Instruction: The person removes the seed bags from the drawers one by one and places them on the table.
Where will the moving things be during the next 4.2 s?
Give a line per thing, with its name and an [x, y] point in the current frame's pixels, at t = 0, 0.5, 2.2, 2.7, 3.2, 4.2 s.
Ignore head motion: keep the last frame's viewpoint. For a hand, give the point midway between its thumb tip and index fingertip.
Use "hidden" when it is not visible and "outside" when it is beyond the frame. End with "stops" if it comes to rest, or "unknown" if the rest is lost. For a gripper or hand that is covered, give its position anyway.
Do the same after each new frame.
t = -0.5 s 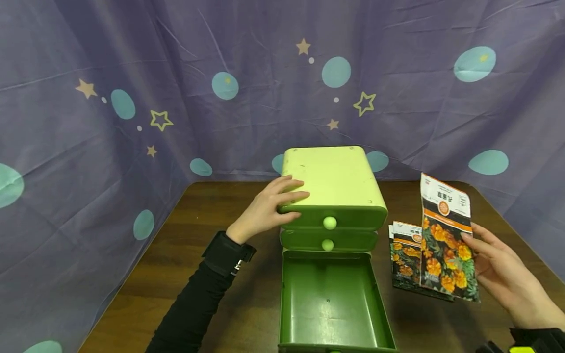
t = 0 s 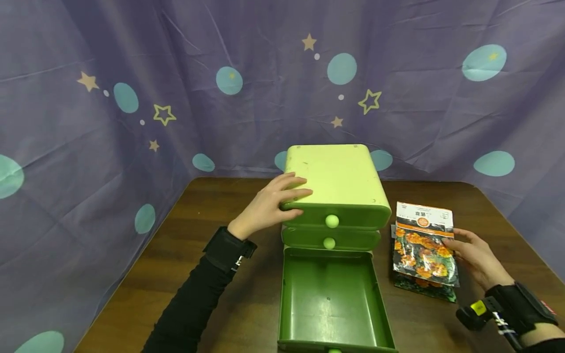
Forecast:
marigold seed packet: [425, 245] [422, 257] stops
right hand: [459, 234] [454, 251] unknown

